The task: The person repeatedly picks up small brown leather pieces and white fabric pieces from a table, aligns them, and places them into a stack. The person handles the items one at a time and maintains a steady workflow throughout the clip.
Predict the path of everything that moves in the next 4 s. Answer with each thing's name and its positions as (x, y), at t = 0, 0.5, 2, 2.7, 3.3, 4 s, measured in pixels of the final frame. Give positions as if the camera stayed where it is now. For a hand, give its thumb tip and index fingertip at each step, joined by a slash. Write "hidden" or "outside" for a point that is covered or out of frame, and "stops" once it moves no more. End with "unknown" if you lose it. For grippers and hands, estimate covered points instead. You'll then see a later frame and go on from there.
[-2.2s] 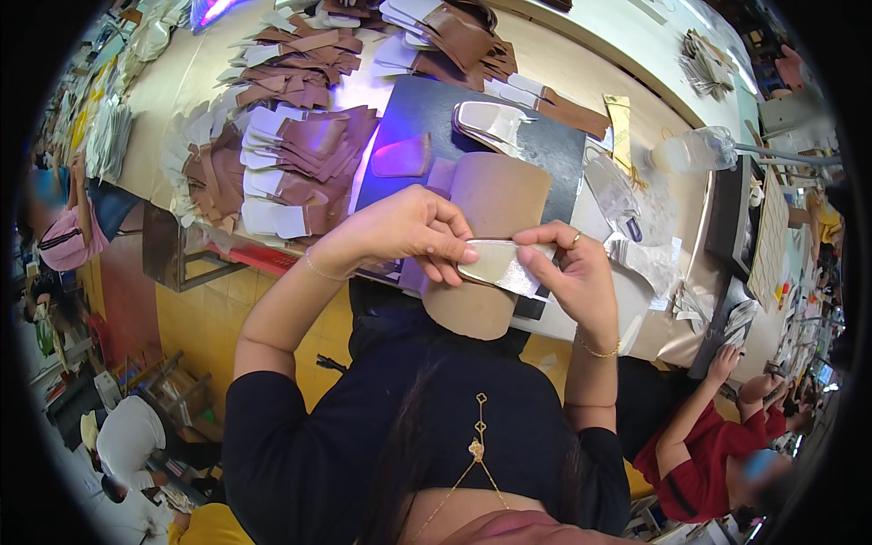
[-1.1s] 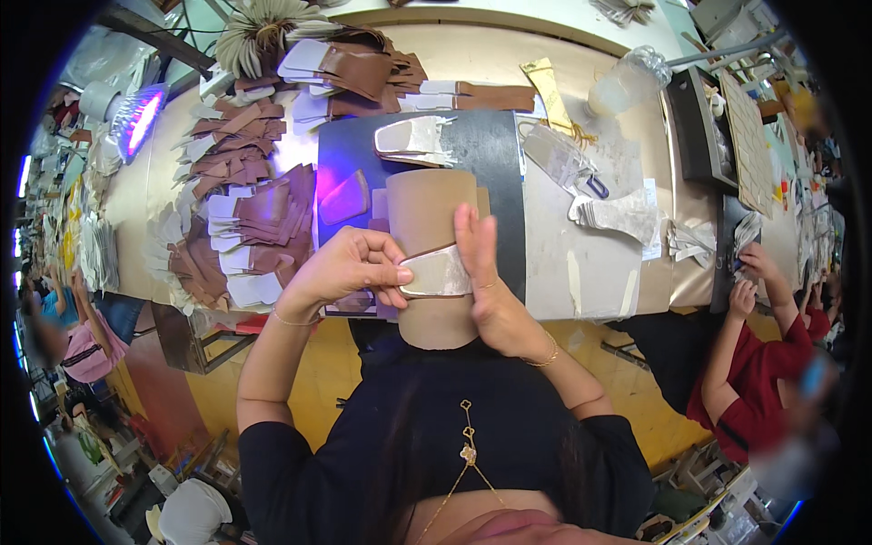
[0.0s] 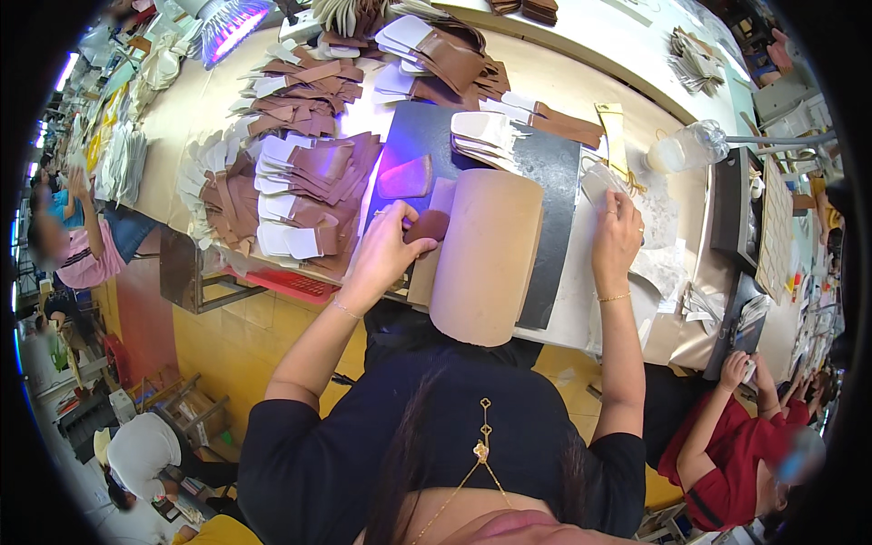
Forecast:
small brown leather piece: (428, 228) (475, 244) (467, 254) (488, 288) (495, 276) (503, 259)
white fabric piece: (601, 185) (601, 183) (499, 275) (494, 272) (522, 261) (500, 276)
left hand: (431, 244)/(408, 218) (453, 240)/(457, 211) (465, 223)/(464, 260) (469, 252)/(456, 262) (470, 256)/(458, 258) (471, 263)/(466, 270)
right hand: (605, 211)/(612, 189) (601, 207)/(612, 189) (511, 262)/(511, 254) (507, 264)/(528, 256) (437, 341)/(433, 255) (501, 293)/(516, 236)

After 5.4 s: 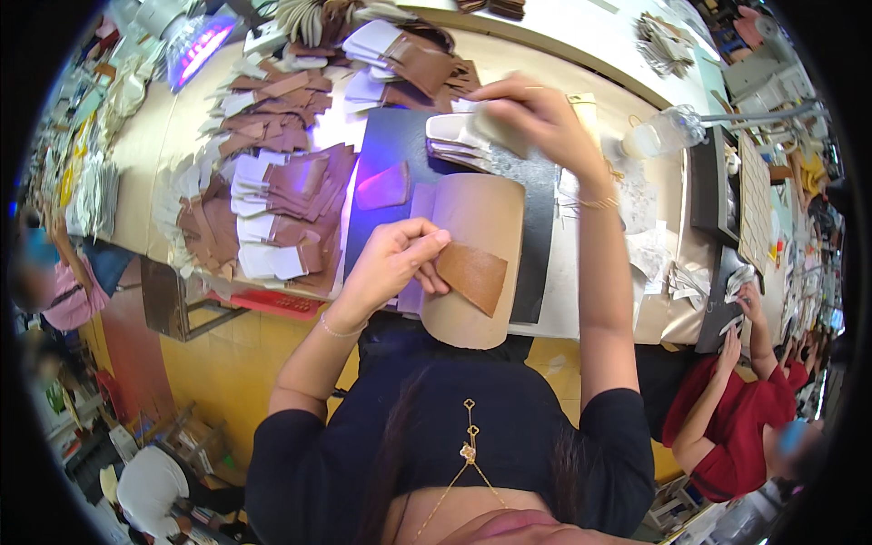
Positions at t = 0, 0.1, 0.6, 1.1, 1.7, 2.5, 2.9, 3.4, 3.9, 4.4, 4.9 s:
white fabric piece: (500, 131) (457, 133) stops
small brown leather piece: (471, 275) (469, 275) (475, 254) (475, 254) (475, 255) (476, 254) (477, 254) (464, 257) (460, 268) (483, 278) hidden
white fabric piece: hidden hidden (574, 173) (589, 196) (537, 239) stops
white fabric piece: hidden hidden hidden hidden (573, 176) (575, 200) (580, 225) (514, 260) (492, 260) (486, 257) (512, 246)
left hand: (444, 234)/(444, 250) (445, 242)/(443, 255) (446, 230)/(440, 237) (445, 241)/(440, 241) (444, 241)/(441, 245) (445, 242)/(443, 247) (445, 242)/(443, 248) (444, 237)/(447, 253) (443, 231)/(450, 255) (453, 251)/(450, 254) (442, 241)/(444, 246)
right hand: (495, 111)/(481, 104) (447, 123)/(436, 115) (576, 180)/(587, 168) (584, 199)/(595, 196) (578, 200)/(593, 180) (578, 204)/(590, 200) (582, 233)/(590, 225) (528, 246)/(527, 234) (501, 246)/(504, 237) (497, 241)/(514, 217) (431, 343)/(420, 252)

